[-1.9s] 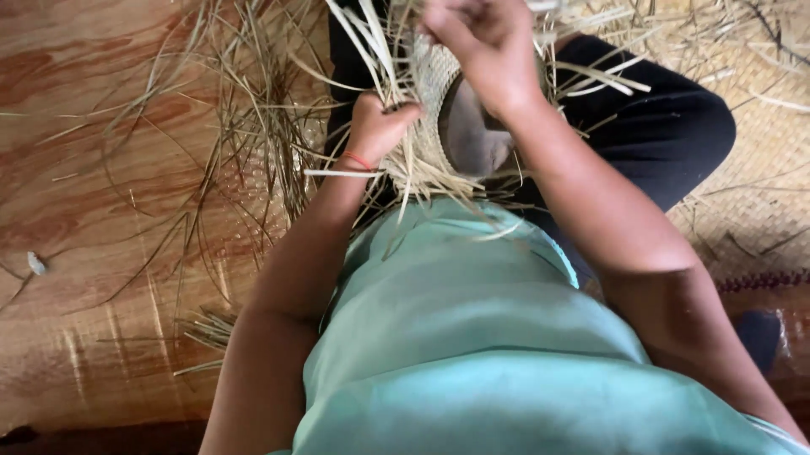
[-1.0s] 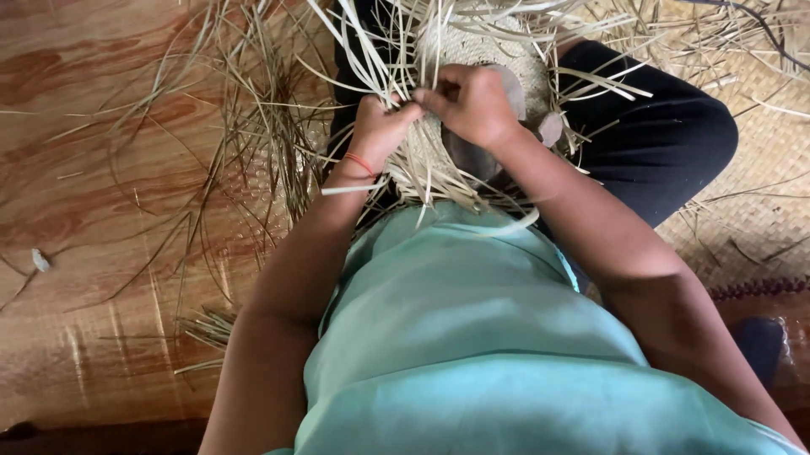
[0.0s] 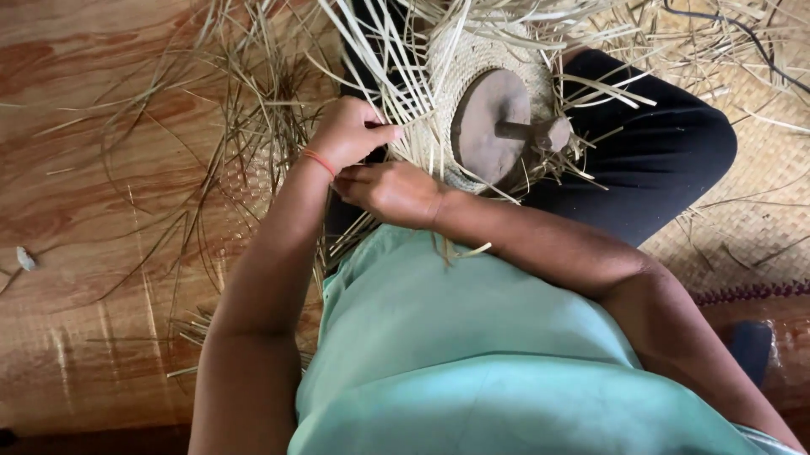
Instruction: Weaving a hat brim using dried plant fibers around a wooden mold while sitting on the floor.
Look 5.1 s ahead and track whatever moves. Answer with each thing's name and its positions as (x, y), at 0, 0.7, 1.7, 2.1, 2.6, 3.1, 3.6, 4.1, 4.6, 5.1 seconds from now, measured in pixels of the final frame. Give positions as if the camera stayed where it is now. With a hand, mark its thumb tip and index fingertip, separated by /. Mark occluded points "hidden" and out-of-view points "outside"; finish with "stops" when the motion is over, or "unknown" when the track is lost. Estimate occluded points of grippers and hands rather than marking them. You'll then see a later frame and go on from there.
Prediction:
partly woven straw hat on a wooden mold: (476, 104) (471, 105) (458, 104) stops
left hand: (398, 134)/(385, 134) (381, 130)/(383, 132) (381, 125)/(376, 131) (383, 122)/(389, 127) (384, 121)/(383, 135) (385, 121)/(385, 127) (389, 124)/(388, 120) (392, 117)/(392, 129) (392, 118)/(391, 117) (401, 118)/(395, 122)
right hand: (341, 194)/(342, 189) (426, 134)/(413, 98) (385, 120)/(388, 110) (389, 116)/(386, 101) (394, 106)/(396, 99) (390, 121)/(394, 114) (378, 84)/(380, 75) (403, 125)/(395, 121) (394, 113)/(396, 100) (393, 82)/(399, 85)

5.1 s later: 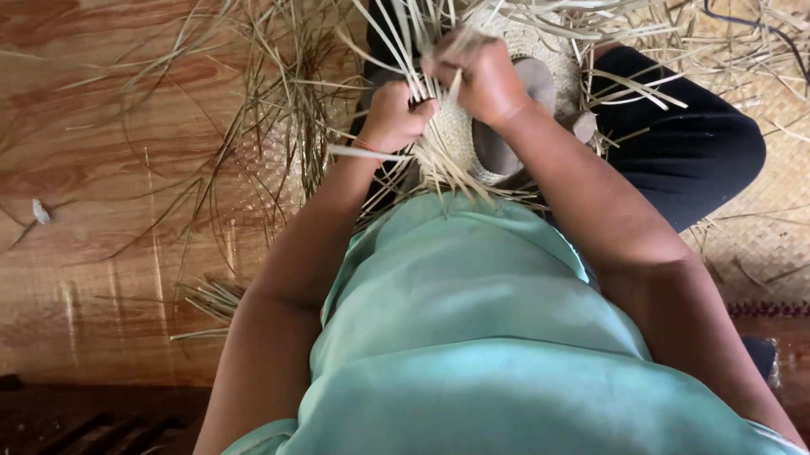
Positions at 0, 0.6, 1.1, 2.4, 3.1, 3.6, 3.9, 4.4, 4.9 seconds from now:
left hand: (432, 107)/(425, 111) (434, 106)/(434, 99) (428, 96)/(423, 107) (444, 100)/(440, 89) (443, 97)/(429, 99) (441, 95)/(424, 107) (453, 90)/(432, 97) (416, 51)/(413, 77) (411, 138)/(402, 104)
right hand: (429, 68)/(436, 72) (444, 90)/(439, 81) (441, 105)/(445, 110) (454, 87)/(456, 75) (451, 56)/(453, 48) (469, 70)/(476, 72) (466, 179)/(462, 181) (424, 186)/(402, 175) (436, 192)/(411, 192)

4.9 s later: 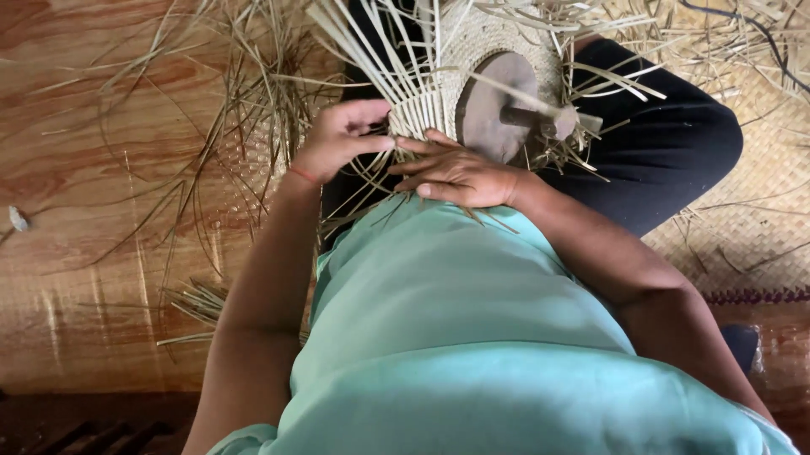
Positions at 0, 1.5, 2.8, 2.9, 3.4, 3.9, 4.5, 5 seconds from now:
left hand: (396, 137)/(386, 102) (437, 88)/(414, 112) (403, 113)/(388, 112) (398, 111)/(382, 118) (391, 114)/(393, 109) (375, 107)/(387, 116) (395, 107)/(387, 123) (394, 112)/(394, 123)
right hand: (423, 190)/(397, 191) (450, 88)/(452, 92) (362, 177)/(349, 169) (380, 154)/(362, 151) (415, 131)/(394, 111) (458, 106)/(456, 82) (431, 122)/(430, 74) (415, 115)/(395, 102)

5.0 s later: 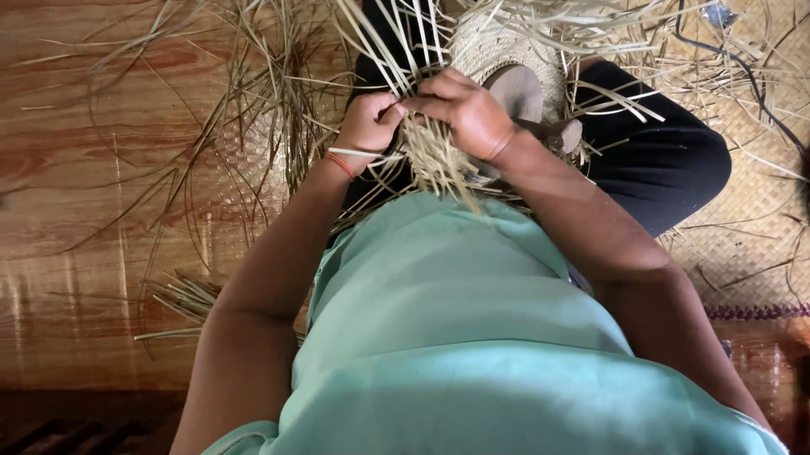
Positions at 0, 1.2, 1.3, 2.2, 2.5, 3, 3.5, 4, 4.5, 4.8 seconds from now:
left hand: (399, 111)/(398, 122) (402, 108)/(402, 115) (405, 108)/(399, 117) (408, 105)/(409, 104) (405, 101)/(411, 103) (408, 101)/(407, 98) (400, 114)/(412, 108) (419, 101)/(416, 100) (414, 90)/(414, 102) (414, 98)/(414, 103)
right hand: (423, 115)/(404, 101) (410, 97)/(418, 88) (411, 99)/(418, 90) (412, 69)/(417, 58) (414, 102)/(422, 103) (416, 81)/(423, 70) (423, 101)/(423, 84) (431, 78)/(432, 69) (433, 110)/(427, 100) (432, 99)/(440, 104)

